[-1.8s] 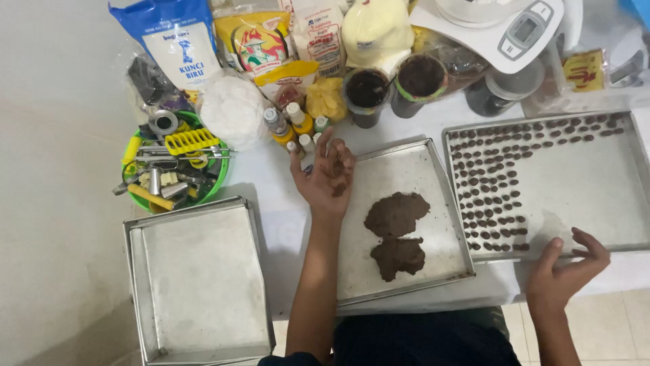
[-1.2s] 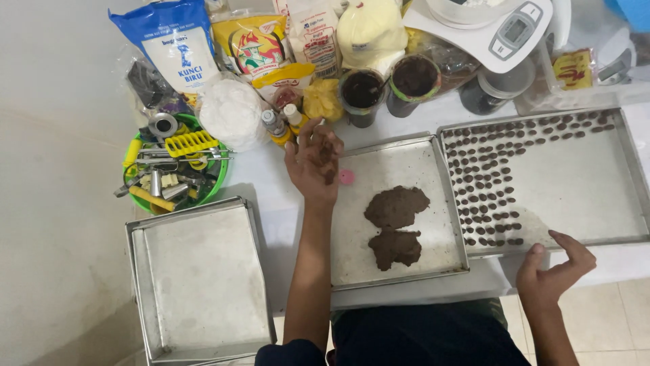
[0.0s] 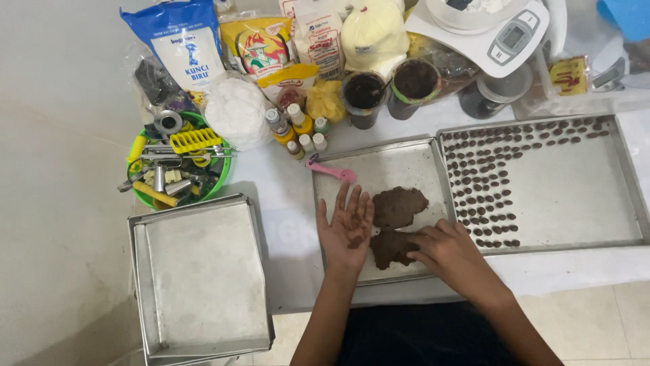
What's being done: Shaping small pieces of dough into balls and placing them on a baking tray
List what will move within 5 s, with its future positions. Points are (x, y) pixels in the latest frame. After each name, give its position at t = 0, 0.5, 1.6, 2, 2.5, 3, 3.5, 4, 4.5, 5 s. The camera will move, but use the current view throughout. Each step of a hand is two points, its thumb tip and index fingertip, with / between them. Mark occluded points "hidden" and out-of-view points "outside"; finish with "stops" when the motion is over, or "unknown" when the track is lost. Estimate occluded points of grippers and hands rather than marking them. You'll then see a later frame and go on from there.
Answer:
small brown dough piece: hidden hidden hidden (410, 206) (412, 205) (395, 208) (395, 204) (400, 196) (405, 187) (404, 190)
left hand: (322, 199)/(347, 183) (333, 194)/(360, 181) (341, 184)/(370, 172) (344, 178)/(373, 165) (348, 171)/(381, 159) (373, 163)/(410, 154) (375, 160)/(413, 144) (392, 157)/(433, 141) (390, 157)/(421, 136) (397, 158)/(430, 138)
right hand: (410, 256)/(406, 241) (410, 212)/(410, 198) (410, 208)/(410, 204) (412, 208)/(410, 203) (416, 206)/(410, 202) (401, 205)/(399, 204) (401, 213)/(400, 199) (388, 241)/(387, 204) (412, 219)/(404, 189) (384, 249)/(378, 201)

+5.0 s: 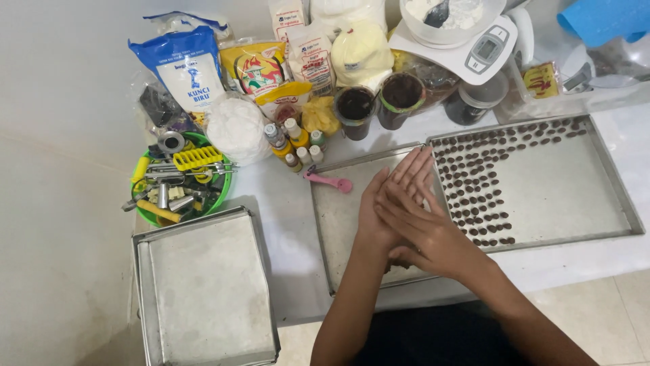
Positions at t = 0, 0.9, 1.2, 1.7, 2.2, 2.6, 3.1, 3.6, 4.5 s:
small brown dough piece: (397, 197) (396, 203) (396, 203) (397, 204) (397, 204) (393, 201) (398, 199) (399, 225) (516, 155)
left hand: (388, 169)/(418, 148) (382, 168)/(408, 147) (381, 166)/(409, 146) (390, 167)/(416, 153) (381, 172)/(409, 154) (384, 172)/(413, 154) (382, 172)/(410, 152) (392, 179)/(419, 162) (358, 195)/(376, 178)
right hand: (382, 255)/(373, 210) (405, 217)/(399, 204) (394, 249)/(387, 222) (398, 236)/(389, 201) (423, 231)/(403, 210) (413, 231)/(394, 203) (409, 228)/(401, 203) (401, 228)/(399, 217) (520, 159)/(517, 158)

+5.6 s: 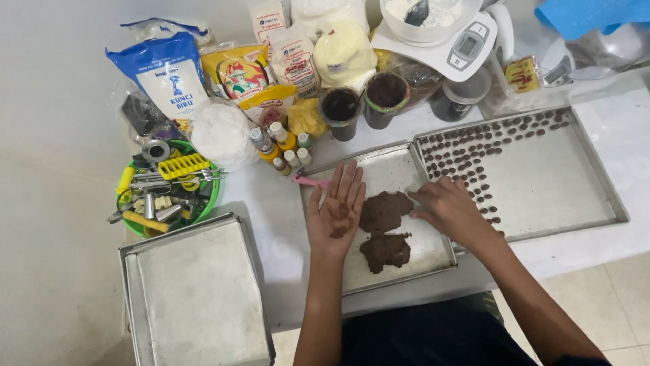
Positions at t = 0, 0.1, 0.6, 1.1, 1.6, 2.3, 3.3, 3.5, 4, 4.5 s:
small brown dough piece: hidden hidden (411, 208) (415, 210) (397, 209) (387, 208) (409, 198) (409, 201) (411, 208) (407, 200)
left hand: (320, 185)/(341, 164) (318, 184)/(339, 163) (315, 184)/(339, 160) (319, 183)/(343, 160) (361, 172)/(391, 155) (357, 173)/(387, 153) (332, 177)/(357, 154) (333, 179)/(357, 156) (336, 179)/(359, 159) (343, 182)/(367, 162)
right hand: (414, 215)/(413, 198) (417, 214)/(416, 201) (414, 210)/(414, 203) (418, 212)/(419, 208) (399, 212)/(395, 203) (408, 216)/(395, 214) (415, 206)/(412, 197) (412, 209)/(410, 198) (412, 212)/(413, 207) (412, 202)/(408, 198)

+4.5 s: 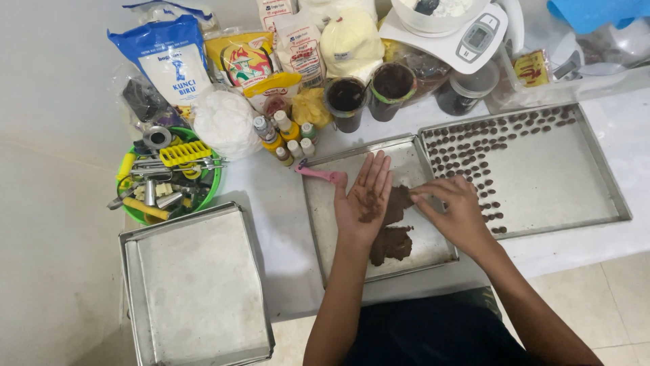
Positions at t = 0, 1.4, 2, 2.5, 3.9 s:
small brown dough piece: (410, 194) (385, 213) (391, 208) (387, 212) (376, 194)
left hand: (346, 175)/(371, 155) (358, 172)/(385, 155) (360, 171)/(389, 156) (354, 181)/(381, 164) (361, 166)/(385, 147)
right hand: (415, 196)/(412, 192) (393, 218)/(391, 215) (394, 208)/(396, 207) (402, 217)/(393, 217) (375, 217)/(372, 186)

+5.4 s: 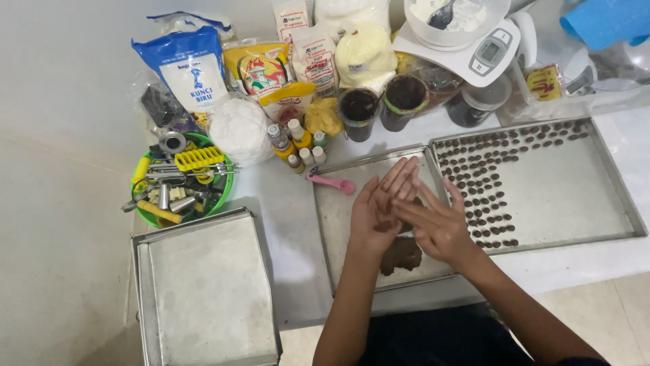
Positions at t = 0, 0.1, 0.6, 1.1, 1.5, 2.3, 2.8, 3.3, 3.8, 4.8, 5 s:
small brown dough piece: (391, 206) (392, 207) (394, 211) (398, 217) (398, 223) (525, 164) stops
left hand: (378, 178)/(404, 160) (385, 172)/(413, 157) (383, 180)/(409, 161) (381, 182)/(408, 166) (388, 185)/(418, 171) (359, 195)/(385, 183) (360, 196)/(385, 182) (361, 195)/(386, 183) (362, 197)/(386, 184) (360, 197)/(383, 184) (355, 196)/(377, 182)
right hand: (416, 237)/(396, 212) (402, 234)/(386, 197) (416, 249)/(396, 217) (400, 221)/(397, 197) (400, 223)/(398, 214) (529, 166)/(528, 164) (529, 165)/(529, 160) (527, 162)/(531, 159) (520, 164)/(531, 158) (530, 162)/(531, 156) (509, 169)/(511, 160)

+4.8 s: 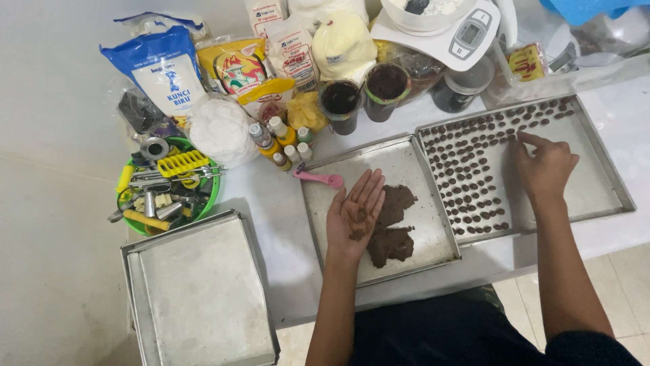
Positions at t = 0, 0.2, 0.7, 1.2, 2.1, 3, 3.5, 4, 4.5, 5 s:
small brown dough piece: hidden hidden hidden hidden (417, 200) (373, 209) (375, 210) (377, 204) (379, 199) hidden
left hand: (346, 187)/(370, 171) (342, 185)/(363, 170) (337, 186)/(357, 169) (338, 187)/(358, 170) (342, 186)/(366, 169) (361, 176)/(388, 158) (362, 176)/(382, 155) (370, 169)/(394, 152) (364, 169)/(387, 150) (371, 165)/(398, 147)
right hand: (518, 140)/(519, 133) (496, 148)/(498, 139) (420, 198)/(410, 184) (414, 194)/(407, 186) (420, 204)/(418, 199) (378, 218)/(369, 203) (388, 239)/(376, 217) (373, 242)/(363, 207) (402, 231)/(383, 205) (386, 242)/(369, 217)

